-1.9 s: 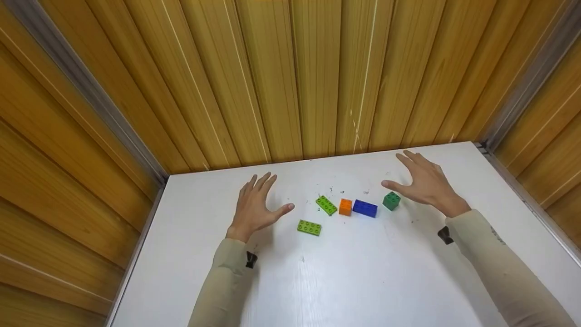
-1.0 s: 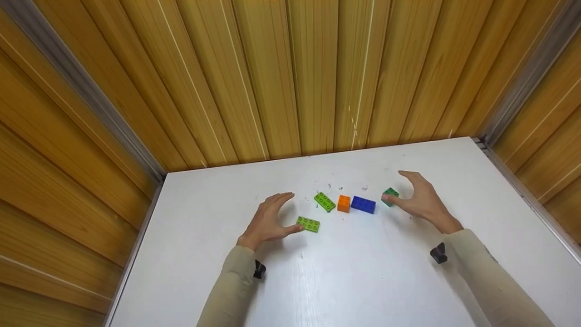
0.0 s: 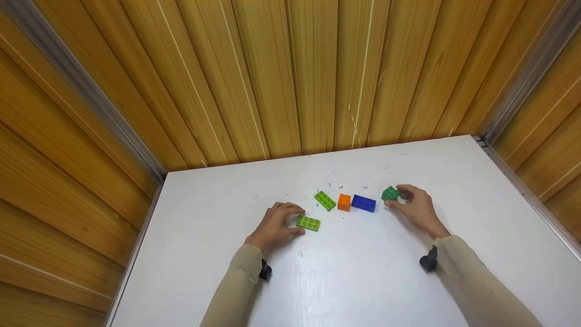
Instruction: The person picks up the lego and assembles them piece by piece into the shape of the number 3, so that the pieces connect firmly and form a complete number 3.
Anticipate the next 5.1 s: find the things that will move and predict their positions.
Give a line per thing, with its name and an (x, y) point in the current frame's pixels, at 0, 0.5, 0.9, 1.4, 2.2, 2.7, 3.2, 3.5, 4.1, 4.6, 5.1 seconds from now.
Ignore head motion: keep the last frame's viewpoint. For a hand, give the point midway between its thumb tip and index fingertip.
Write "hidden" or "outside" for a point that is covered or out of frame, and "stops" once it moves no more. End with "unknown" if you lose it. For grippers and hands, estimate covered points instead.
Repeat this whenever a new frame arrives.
lime green flat lego plate: (309, 223) (309, 223) (310, 225) (312, 228) (319, 230) (322, 231) stops
dark green square lego brick: (389, 194) (390, 194) (391, 193) (389, 194) (383, 194) (374, 197) (366, 200) (360, 203) (350, 207) (343, 212) (337, 217)
left hand: (310, 225) (310, 225) (312, 228) (315, 231) (321, 234) (324, 235) stops
right hand: (396, 197) (395, 198) (396, 197) (395, 197) (389, 197) (379, 199) (371, 204) (366, 206) (356, 210) (348, 215) (341, 220)

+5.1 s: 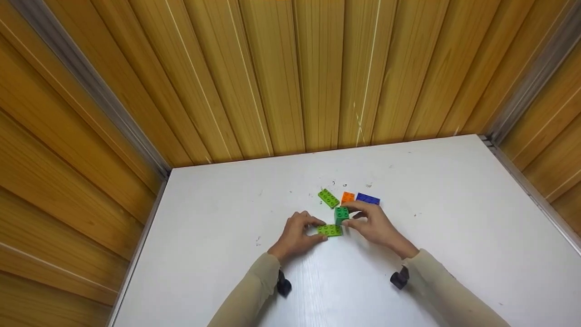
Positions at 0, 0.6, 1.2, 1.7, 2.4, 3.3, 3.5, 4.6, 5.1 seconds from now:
dark green square lego brick: (341, 215) (339, 219) (337, 222) (336, 223) stops
right hand: (345, 218) (343, 222) (341, 225) (340, 227) (339, 227) (339, 230) (339, 230) (339, 229) (347, 222)

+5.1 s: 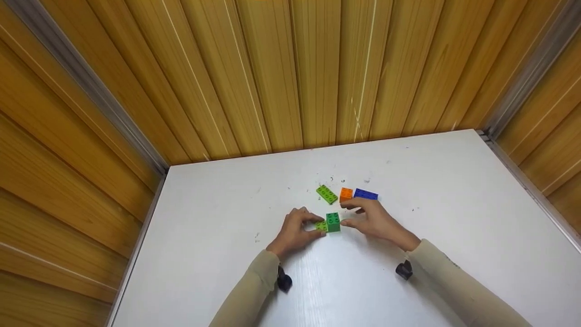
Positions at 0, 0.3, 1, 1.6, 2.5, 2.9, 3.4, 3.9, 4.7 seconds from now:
lime green flat lego plate: (321, 226) (322, 226) (321, 227) (325, 228) (330, 232) (333, 232) stops
dark green square lego brick: (333, 222) (333, 222) (333, 222) (336, 224) (342, 227) (345, 229) stops
left hand: (330, 229) (330, 230) (330, 230) (333, 232) (338, 234) (342, 236) stops
right hand: (346, 217) (352, 213) (364, 200) (368, 198) (373, 200) (372, 200) (372, 200) stops

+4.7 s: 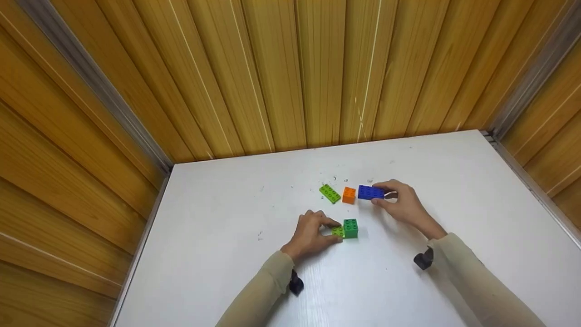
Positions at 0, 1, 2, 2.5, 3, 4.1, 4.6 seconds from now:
blue rectangular lego brick: (370, 193) (362, 203) (353, 213) (350, 218) (347, 222) stops
right hand: (378, 196) (368, 205) (359, 216) (357, 220) (354, 224) stops

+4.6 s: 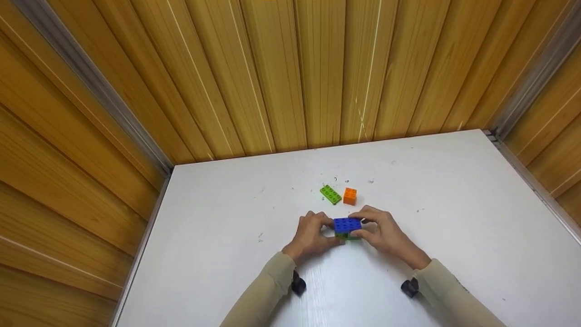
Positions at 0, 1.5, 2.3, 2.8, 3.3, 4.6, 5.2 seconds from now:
orange square lego brick: (350, 196) (350, 196) (350, 196) (350, 195) (348, 192) (336, 186) (338, 191)
left hand: (347, 237) (346, 198) (354, 196) (356, 197) (354, 193) (344, 190) (346, 194)

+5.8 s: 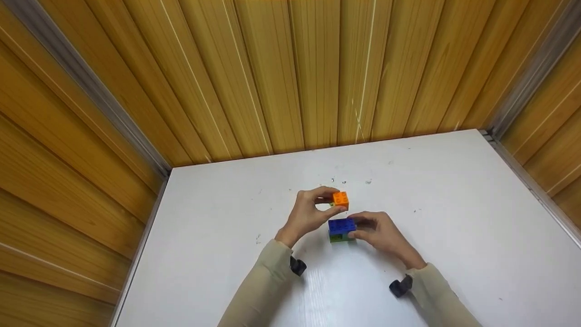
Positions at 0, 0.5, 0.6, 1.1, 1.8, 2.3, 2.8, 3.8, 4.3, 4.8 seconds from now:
orange square lego brick: (340, 200) (344, 206) (344, 208) (347, 214) (348, 217) stops
left hand: (349, 205) (352, 210) (353, 212) (354, 219) (356, 222) (357, 223) (358, 223) (360, 223) (359, 224) (353, 218)

